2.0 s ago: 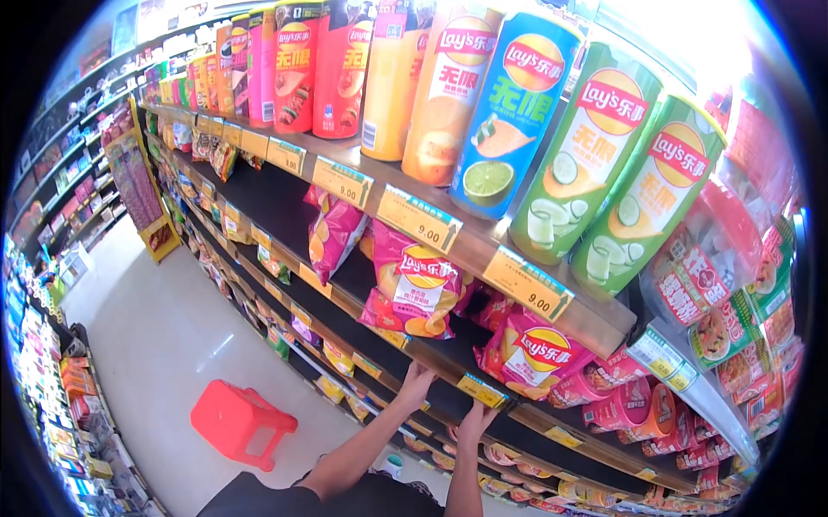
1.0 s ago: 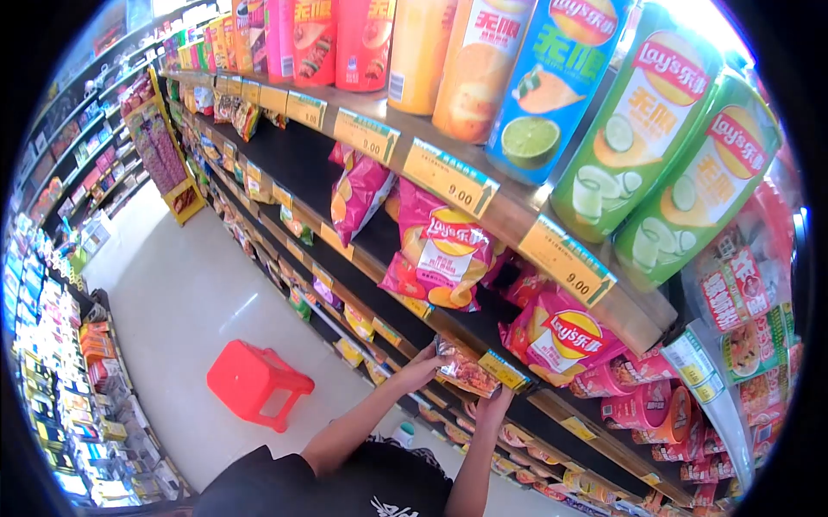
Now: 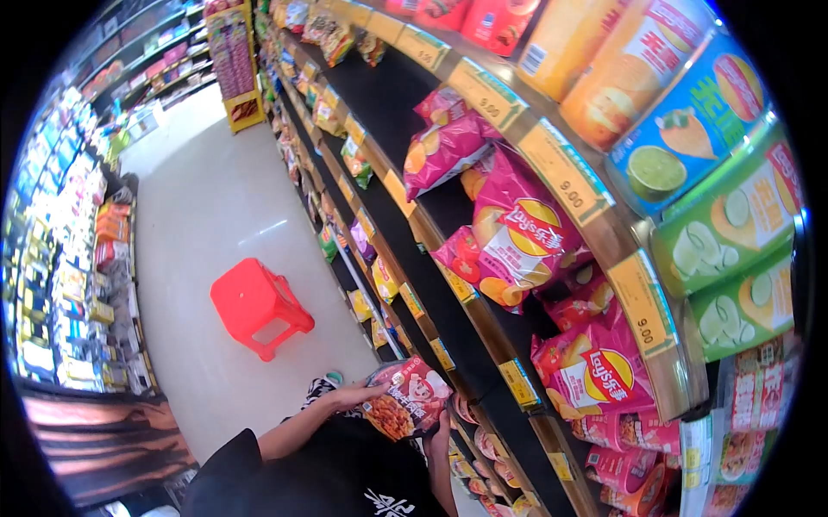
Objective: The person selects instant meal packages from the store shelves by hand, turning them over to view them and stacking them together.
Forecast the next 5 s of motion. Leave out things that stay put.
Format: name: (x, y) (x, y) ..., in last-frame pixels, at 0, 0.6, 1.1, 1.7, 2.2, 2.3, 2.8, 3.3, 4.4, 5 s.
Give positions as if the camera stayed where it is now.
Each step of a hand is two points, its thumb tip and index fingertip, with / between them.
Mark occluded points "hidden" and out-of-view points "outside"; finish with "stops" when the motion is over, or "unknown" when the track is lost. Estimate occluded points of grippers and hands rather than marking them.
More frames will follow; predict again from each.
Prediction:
round braised beef rice bowl: (405, 399) (390, 398) (335, 357) (265, 300) (243, 304) (235, 302) (224, 287) (229, 290) (238, 291) (238, 291)
left hand: (387, 387)/(388, 382) (372, 382)/(381, 385) (319, 342)/(322, 335) (250, 289)/(257, 290) (230, 302)/(239, 309) (224, 300)/(234, 308) (212, 289)/(220, 297) (224, 300)/(222, 309) (309, 316)/(312, 319) (373, 319)/(381, 322)
right hand: (440, 411)/(440, 397) (428, 400)/(422, 392) (369, 361)/(376, 351) (295, 290)/(290, 290) (261, 290)/(260, 294) (251, 286)/(251, 292) (235, 275)/(240, 280) (245, 287)/(251, 286) (350, 415)/(351, 417) (383, 395)/(386, 395)

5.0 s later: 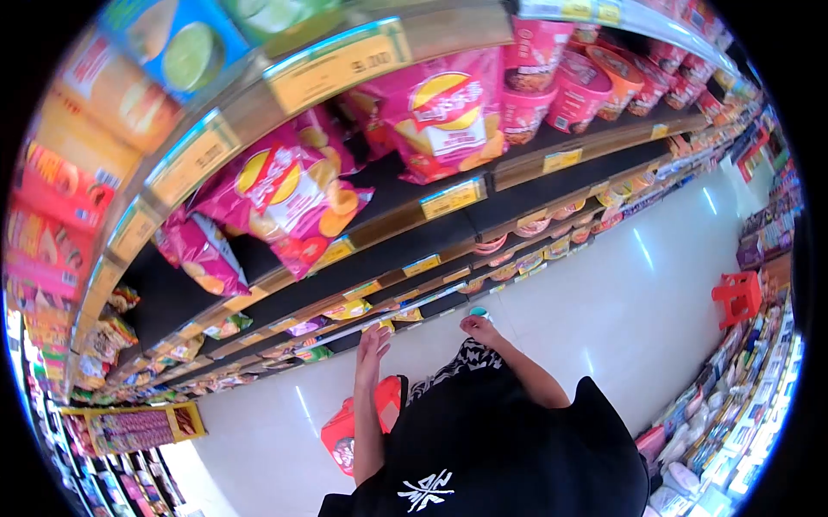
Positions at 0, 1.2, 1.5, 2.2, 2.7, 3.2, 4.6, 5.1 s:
round braised beef rice bowl: hidden hidden hidden (438, 228) (466, 249) (442, 306) (345, 412) (336, 436)
left hand: (373, 335)/(378, 326) (401, 211)/(386, 204) (408, 203)/(393, 197) (445, 235)/(429, 222) (445, 265)/(454, 247) (418, 326)/(424, 305) (322, 439)/(320, 431) (325, 460)/(320, 456)
right hand: (460, 327)/(462, 323) (493, 242)/(483, 225) (455, 211)/(452, 193) (469, 215)/(465, 193) (516, 258)/(525, 217) (490, 322)/(493, 278) (360, 419)/(360, 388) (339, 425)/(332, 411)

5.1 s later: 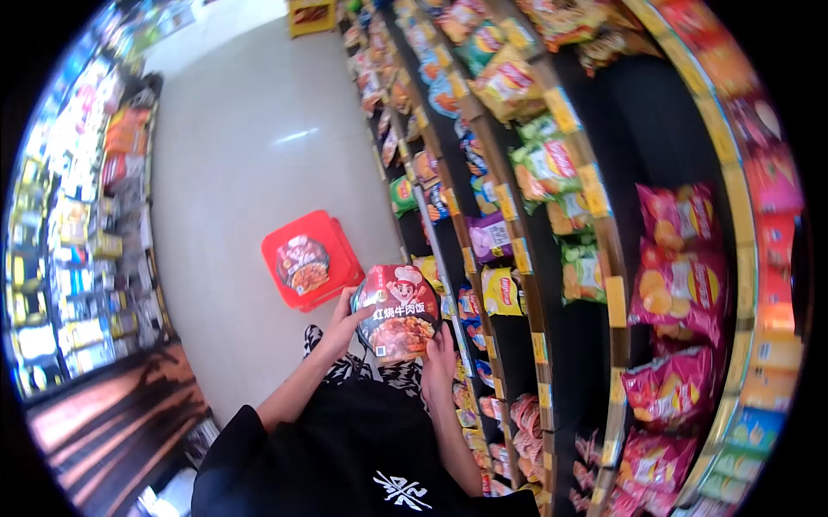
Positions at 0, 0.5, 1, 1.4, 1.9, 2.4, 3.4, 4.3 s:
round braised beef rice bowl: (396, 314) (360, 317) (310, 280) (304, 271) (297, 262) (303, 258) stops
left hand: (370, 308)/(367, 292) (341, 311)/(335, 305) (285, 278)/(287, 275) (287, 286)/(285, 288) (298, 287)/(301, 293) (303, 285)/(313, 288) (400, 312)/(393, 313) (569, 433)/(567, 430)
right hand: (433, 341)/(441, 322) (382, 327)/(385, 318) (325, 283)/(337, 270) (317, 287)/(329, 268) (305, 288)/(313, 271) (384, 329)/(390, 320) (433, 404)/(432, 404) (593, 479)/(595, 476)

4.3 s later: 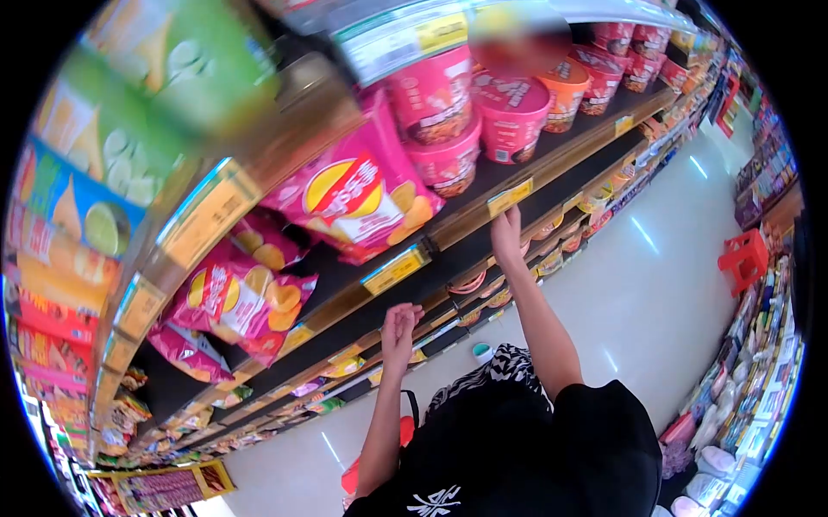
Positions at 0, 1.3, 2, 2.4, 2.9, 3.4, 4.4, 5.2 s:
black and red shredded pork rice box: hidden (479, 249) (530, 290) (546, 291) (526, 309) (460, 365) (423, 468) (344, 499)
left hand: (409, 312)/(412, 306) (431, 260)/(417, 255) (514, 324)/(471, 283) (518, 347)/(483, 288) (491, 361)/(462, 295) (428, 413)/(403, 353) (392, 487)/(379, 430) (325, 512)/(313, 482)
right hand: (495, 199)/(492, 192) (509, 242)/(506, 231) (593, 262)/(545, 247) (621, 291)/(569, 255) (598, 331)/(574, 284) (553, 391)/(520, 349) (496, 473)/(477, 448) (361, 474)/(354, 455)

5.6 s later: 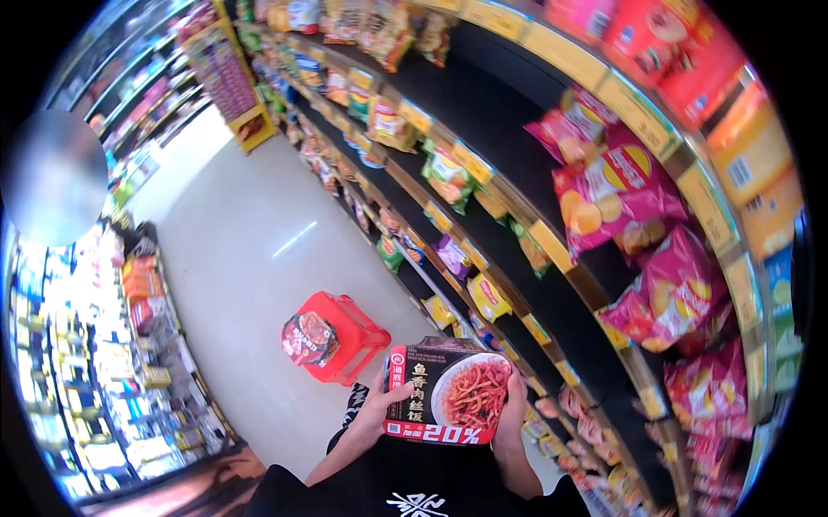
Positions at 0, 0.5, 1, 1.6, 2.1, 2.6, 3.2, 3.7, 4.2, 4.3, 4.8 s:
black and red shredded pork rice box: (448, 393) (465, 403) (423, 384) (299, 340) (293, 336) (293, 338) (295, 335) (296, 334) (296, 335) (299, 336) (291, 332)
left hand: (413, 387)/(406, 360) (434, 401)/(425, 382) (398, 383)/(385, 368) (280, 342)/(287, 338) (273, 338)/(278, 338) (275, 338)/(280, 340) (276, 335)/(282, 339) (277, 335)/(282, 337) (276, 334)/(274, 335) (273, 332)/(266, 334) (288, 312)/(276, 309)
right hand: (516, 372)/(497, 356) (522, 365)/(502, 362) (467, 377)/(457, 360) (311, 336)/(314, 324) (307, 333)/(311, 320) (317, 350)/(312, 325) (315, 352)/(312, 321) (317, 352)/(313, 322) (361, 342)/(361, 337) (376, 345)/(377, 345) (399, 372)/(403, 371)

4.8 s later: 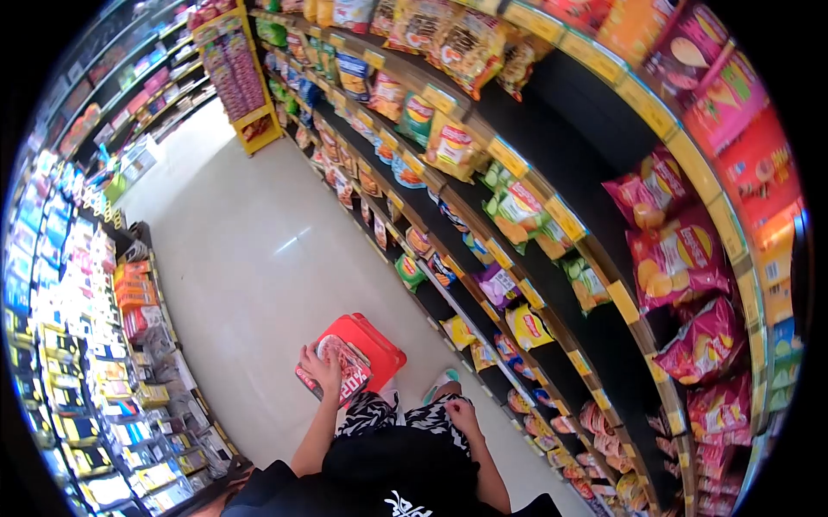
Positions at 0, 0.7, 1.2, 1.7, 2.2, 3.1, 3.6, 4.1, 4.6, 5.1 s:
black and red shredded pork rice box: hidden hidden hidden hidden hidden hidden (647, 432) (625, 484) (623, 499) (582, 508)
left hand: (331, 349)/(315, 344) (376, 360)/(358, 354) (473, 389)/(465, 377) (566, 430)/(570, 423) (639, 429)/(642, 419) (652, 415)/(650, 408) (638, 420)/(643, 400) (629, 466)/(632, 445) (599, 493)/(616, 466) (548, 500)/(558, 475)
right hand: (446, 406)/(448, 404) (472, 417)/(470, 417) (510, 440)/(507, 438) (581, 462)/(580, 458) (671, 447)/(672, 445) (657, 429)/(663, 426) (645, 452)/(663, 445) (628, 509)/(631, 489) outside/(641, 500) outside/(611, 505)

